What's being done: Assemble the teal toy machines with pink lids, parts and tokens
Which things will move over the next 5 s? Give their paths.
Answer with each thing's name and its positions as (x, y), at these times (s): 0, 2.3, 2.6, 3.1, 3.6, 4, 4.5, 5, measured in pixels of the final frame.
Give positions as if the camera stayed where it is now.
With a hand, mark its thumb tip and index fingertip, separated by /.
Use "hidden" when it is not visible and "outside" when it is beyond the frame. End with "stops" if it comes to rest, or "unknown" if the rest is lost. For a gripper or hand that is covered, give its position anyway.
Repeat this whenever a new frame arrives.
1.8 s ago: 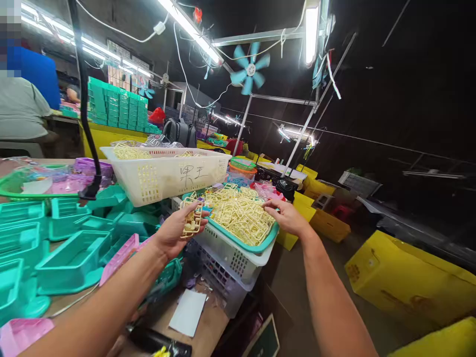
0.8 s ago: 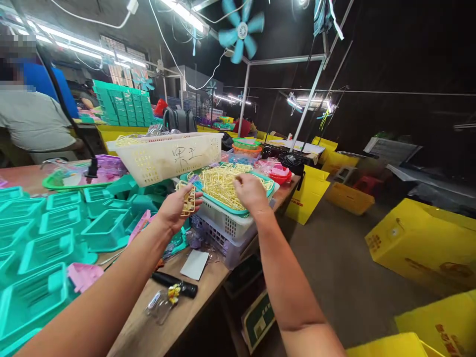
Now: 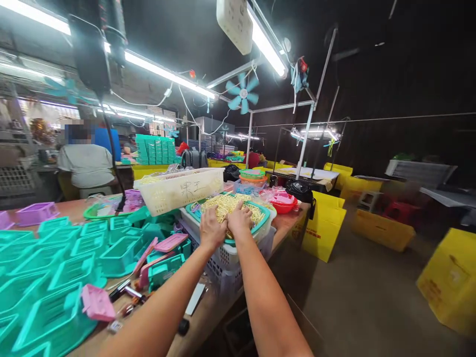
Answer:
bunch of pale yellow plastic part frames: hidden hidden (170, 208) (156, 208) (164, 199) (171, 195) (162, 226) (54, 332)
right hand: (227, 213)/(242, 201) (174, 175)/(180, 183) (179, 173)/(180, 178) (177, 172)/(176, 175) (187, 152)/(192, 160) (178, 173)/(182, 183) (171, 201)/(174, 210) (86, 254)/(80, 268)

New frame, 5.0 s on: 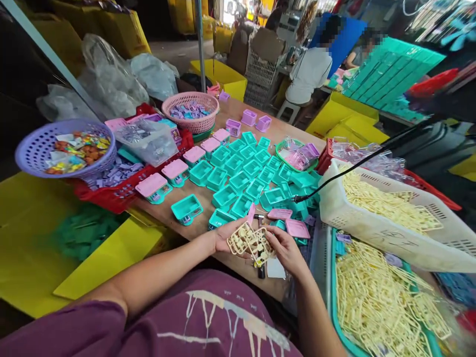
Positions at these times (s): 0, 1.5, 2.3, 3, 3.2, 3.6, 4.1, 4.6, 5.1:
bunch of pale yellow plastic part frames: (240, 240) (210, 210) (209, 210) (216, 207) (215, 205) (213, 206) (207, 225) (209, 236) (217, 233)
pale yellow plastic part frame: (260, 246) hidden hidden hidden (235, 197) (243, 196) (215, 210) (228, 225) hidden
left hand: (248, 218)/(261, 236) (221, 191)/(229, 211) (218, 192)/(226, 207) (226, 194)/(235, 203) (223, 190)/(230, 198) (223, 201)/(229, 202) (205, 229)/(217, 231) (207, 239)/(213, 242) (216, 231)/(221, 222)
right hand: (265, 233)/(259, 229) (215, 192)/(221, 205) (217, 193)/(212, 196) (224, 203)/(228, 197) (240, 198)/(243, 202) (244, 198)/(247, 199) (223, 216)/(219, 210) (234, 223)/(234, 223) (222, 230)/(220, 238)

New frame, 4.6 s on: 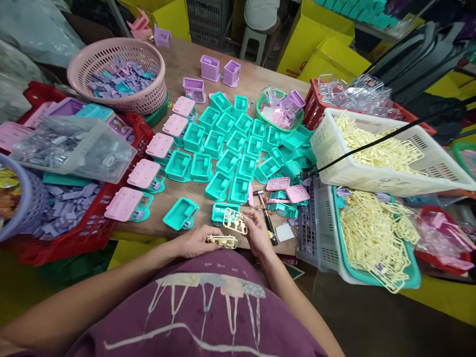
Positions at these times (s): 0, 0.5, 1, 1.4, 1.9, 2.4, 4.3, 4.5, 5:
bunch of pale yellow plastic part frames: (222, 241) (227, 233) (255, 228) (275, 236) (281, 235) (276, 232) (250, 231) (212, 218) hidden
left hand: (222, 246)/(228, 245) (227, 232)/(228, 220) (252, 230)/(253, 229) (270, 234)/(275, 235) (279, 232)/(283, 234) (277, 235)/(281, 234) (243, 227)/(246, 228) (193, 225)/(193, 216) (175, 216)/(170, 204)
right hand: (242, 217)/(240, 214) (232, 228)/(232, 234) unknown

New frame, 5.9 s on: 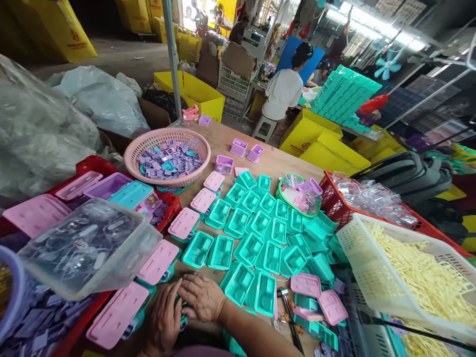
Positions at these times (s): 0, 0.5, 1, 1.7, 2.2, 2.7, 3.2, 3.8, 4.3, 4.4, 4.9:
teal toy machine body: (181, 307) (186, 298) (182, 295) (182, 295) (182, 295) (197, 302) (200, 324) hidden hidden hidden hidden
pink toy lid: (276, 303) (276, 303) (276, 303) (276, 303) (276, 303) (276, 303) (243, 300) (200, 295) (194, 299) (195, 300) (193, 305)
teal toy machine body: (237, 343) (234, 328) (248, 330) (247, 338) stops
left hand: (179, 300)/(181, 282) (183, 299)/(187, 280) (247, 349)/(260, 345) outside/(279, 330) outside/(285, 356) (195, 294)/(190, 273) (296, 337)/(304, 326) (182, 299)/(187, 287) (177, 290)/(185, 282) (180, 289)/(187, 283) (182, 287)/(191, 289)
right hand: (179, 319)/(176, 290) (236, 323)/(233, 300) outside/(278, 342) outside/(280, 345) outside/(280, 345) outside/(279, 347) (283, 313)/(278, 303) (209, 294)/(209, 279) (203, 295)/(209, 276) (203, 292)/(207, 276) (203, 289)/(198, 288)

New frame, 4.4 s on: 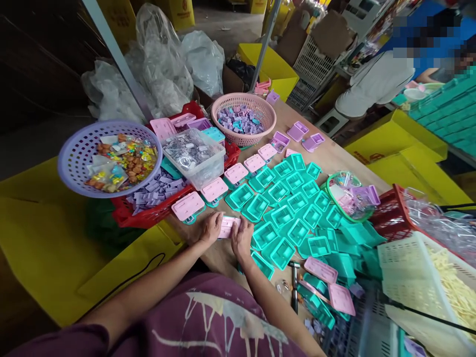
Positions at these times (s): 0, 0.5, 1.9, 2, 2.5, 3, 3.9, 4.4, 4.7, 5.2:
teal toy machine body: hidden hidden (221, 241) (223, 240) (220, 240) (244, 225) hidden hidden hidden hidden
pink toy lid: (228, 227) (225, 230) (221, 228) (223, 228) (220, 226) (243, 212) (291, 135) (287, 146) (283, 142) (280, 141)
left hand: (222, 213)/(225, 214) (222, 213)/(226, 220) (220, 232)/(214, 214) (221, 242)/(218, 216) (219, 237)/(218, 218) (240, 221)/(239, 204) (289, 146)/(284, 133) (286, 154)/(286, 138) (283, 151)/(279, 136) (286, 165)/(286, 159)
right hand: (237, 222)/(241, 216) (237, 221)/(232, 221) (260, 222)/(246, 216) (270, 232)/(254, 227) (264, 268)/(257, 264) (253, 211)/(263, 198) (290, 224)/(290, 223) (282, 220)/(280, 218) (280, 216)/(276, 214) (288, 170)/(292, 165)

